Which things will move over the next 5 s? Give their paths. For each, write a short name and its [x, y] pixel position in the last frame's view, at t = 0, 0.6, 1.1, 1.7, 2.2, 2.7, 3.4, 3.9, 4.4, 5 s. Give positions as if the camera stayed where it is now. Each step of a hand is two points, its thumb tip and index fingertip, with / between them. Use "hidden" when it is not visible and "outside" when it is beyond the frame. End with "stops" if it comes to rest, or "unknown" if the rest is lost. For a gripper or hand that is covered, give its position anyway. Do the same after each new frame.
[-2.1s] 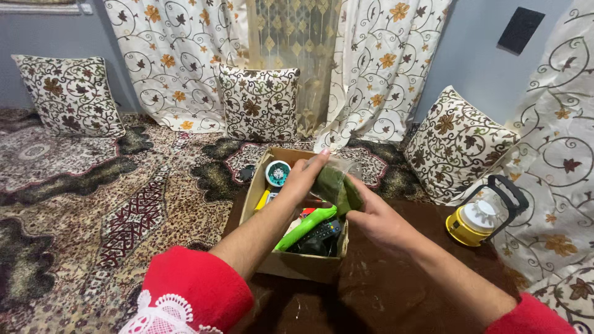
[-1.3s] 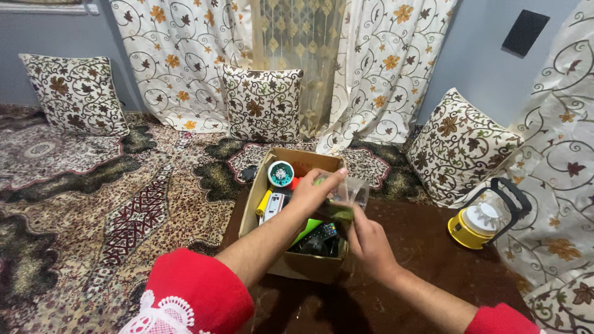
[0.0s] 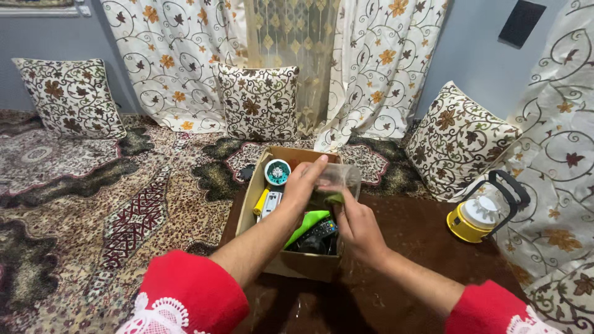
clear plastic cup-shaped cover: [338, 181] [339, 182] [342, 188] [337, 193] [335, 195] [338, 190] [338, 192] [343, 194] stops
dark green cloth: [331, 198] [329, 201] [333, 215] [324, 216] [320, 226] [331, 207] [344, 197] [337, 224] [336, 204] [345, 200]
left hand: [323, 157]/[327, 168] [323, 159]/[325, 168] [325, 161]/[329, 174] [323, 163]/[327, 173] [324, 168]/[327, 178] [325, 167]/[324, 174] [332, 164]/[335, 174] [330, 169]/[333, 181] [329, 166]/[326, 172] [339, 171]/[331, 173]
right hand: [339, 202]/[331, 183] [339, 205]/[331, 190] [333, 214]/[324, 202] [324, 218]/[314, 200] [316, 230]/[314, 193] [340, 193]/[318, 197] [350, 181]/[331, 184] [336, 230]/[327, 208] [343, 200]/[330, 193] [353, 191]/[335, 193]

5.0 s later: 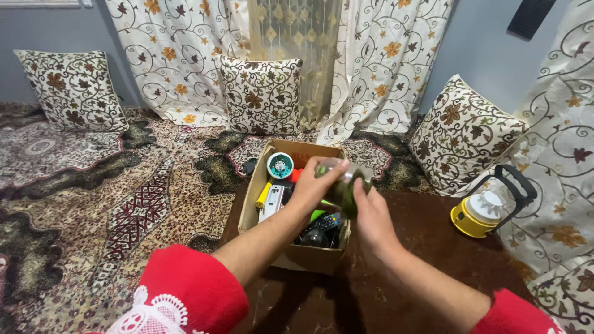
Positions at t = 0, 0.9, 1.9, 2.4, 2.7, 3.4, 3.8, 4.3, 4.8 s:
clear plastic cup-shaped cover: [346, 182] [344, 187] [342, 187] [343, 190] [334, 185] [338, 171] [340, 202] [345, 187] [344, 196]
dark green cloth: [347, 192] [345, 191] [341, 192] [335, 222] [337, 193] [343, 189] [335, 209] [344, 212] [339, 216]
left hand: [341, 163]/[334, 165] [332, 163]/[331, 167] [326, 163]/[331, 166] [324, 166]/[330, 174] [321, 161]/[321, 163] [325, 148]/[328, 159] [321, 179]/[327, 189] [329, 161]/[333, 173] [325, 170]/[332, 180]
right hand: [356, 183]/[337, 185] [354, 182]/[337, 179] [350, 183]/[337, 178] [345, 224]/[332, 208] [348, 180]/[329, 178] [342, 192]/[333, 181] [342, 200]/[333, 193] [346, 216]/[336, 198] [338, 222]/[333, 204]

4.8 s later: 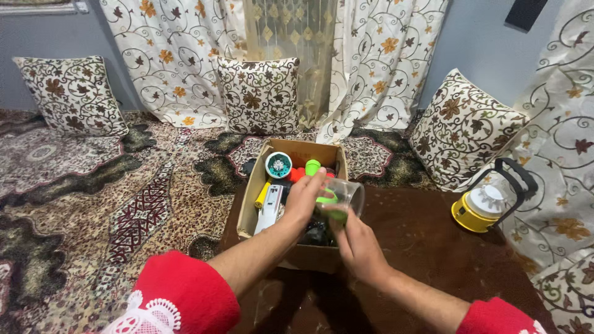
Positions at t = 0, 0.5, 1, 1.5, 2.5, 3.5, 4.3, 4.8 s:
clear plastic cup-shaped cover: [341, 197] [340, 187] [347, 186] [338, 162] [345, 174] [344, 204] [333, 210] [341, 219]
dark green cloth: [336, 216] [340, 208] [343, 202] [353, 167] [345, 187] [340, 233] [337, 212] [365, 177]
left hand: [321, 171]/[328, 181] [321, 163]/[325, 176] [327, 163]/[331, 176] [334, 151]/[326, 138] [328, 154]/[329, 157] [331, 167]/[333, 181] [330, 179]/[334, 192] [328, 203]/[328, 208]
right hand: [335, 223]/[330, 205] [340, 212]/[327, 197] [343, 204]/[336, 193] [362, 152]/[343, 156] [339, 187]/[332, 185] [348, 231]/[332, 217] [347, 216]/[339, 204] [377, 164]/[359, 168]

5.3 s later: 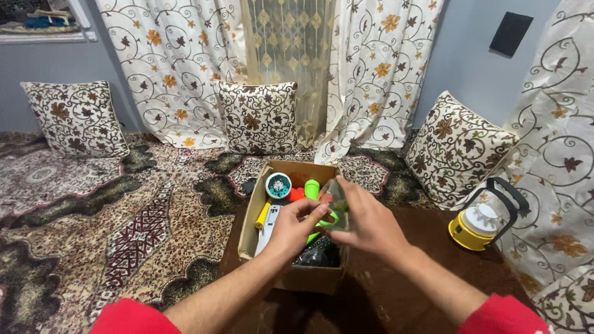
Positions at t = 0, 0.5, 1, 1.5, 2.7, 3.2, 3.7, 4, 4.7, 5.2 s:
clear plastic cup-shaped cover: [334, 204] [323, 211] [338, 201] [339, 201] [338, 196] [328, 200] [323, 207] [325, 208] [320, 212] [344, 210]
dark green cloth: [340, 203] [334, 192] [343, 200] [349, 202] [348, 193] [335, 198] [327, 198] [329, 197] [333, 193] [360, 208]
left hand: [324, 209]/[328, 211] [315, 205]/[322, 210] [314, 204]/[323, 208] [313, 204]/[322, 208] [314, 200]/[319, 204] [312, 204]/[318, 207] [313, 206]/[318, 208] [314, 207]/[318, 212] [309, 208]/[315, 214] [317, 214]/[322, 217]
right hand: [332, 236]/[341, 177] [329, 233]/[325, 191] [329, 230]/[338, 174] [330, 231]/[340, 178] [327, 225]/[333, 170] [329, 232]/[326, 174] [328, 238]/[318, 183] [326, 238]/[321, 178] [335, 229]/[320, 191] [342, 237]/[344, 190]

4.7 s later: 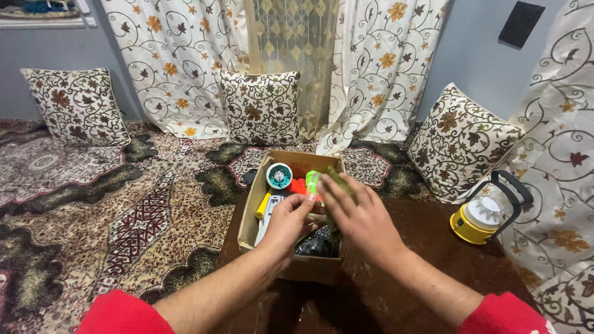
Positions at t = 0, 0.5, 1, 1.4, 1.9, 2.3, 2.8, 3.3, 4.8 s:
clear plastic cup-shaped cover: [321, 202] [346, 201] [330, 203] [348, 207] [322, 211] [344, 200] [336, 203] stops
dark green cloth: [336, 184] [362, 200] [336, 196] [348, 195] [327, 199] [355, 197] [349, 199] stops
left hand: [310, 198]/[316, 205] [318, 204]/[324, 207] [324, 205]/[328, 212] [325, 213]/[325, 217] [317, 203]/[325, 208] [322, 205]/[328, 214] [315, 205]/[327, 215] [313, 206]/[326, 215] [316, 209]/[325, 219]
right hand: [337, 220]/[322, 181] [343, 229]/[347, 181] [345, 229]/[332, 170] [339, 227]/[335, 180] [339, 219]/[322, 177] [336, 231]/[340, 177] [328, 236]/[343, 171] [329, 236]/[344, 172] [329, 241]/[341, 178]

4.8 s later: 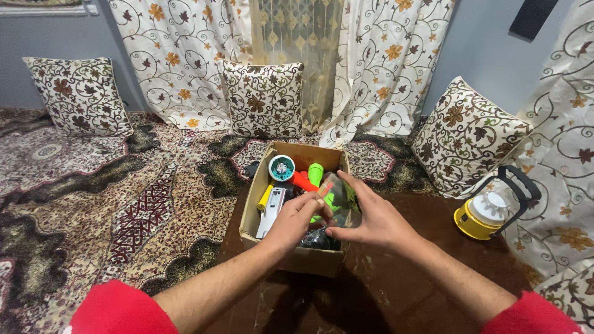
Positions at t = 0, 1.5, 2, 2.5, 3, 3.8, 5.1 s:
clear plastic cup-shaped cover: [337, 199] [340, 203] [338, 208] [335, 209] [338, 209] [339, 214] [340, 182]
dark green cloth: [347, 193] [353, 196] [351, 200] [349, 201] [349, 203] [350, 200] [355, 175]
left hand: [317, 202]/[325, 213] [321, 202]/[328, 200] [319, 197]/[320, 199] [318, 201]/[320, 199] [315, 197]/[317, 201] [311, 217]/[315, 219] [317, 190]/[322, 184]
right hand: [329, 234]/[342, 171] [335, 233]/[344, 172] [335, 234]/[341, 178] [334, 236]/[343, 187] [334, 238]/[334, 187] [341, 251]/[322, 178] [331, 217]/[345, 144]

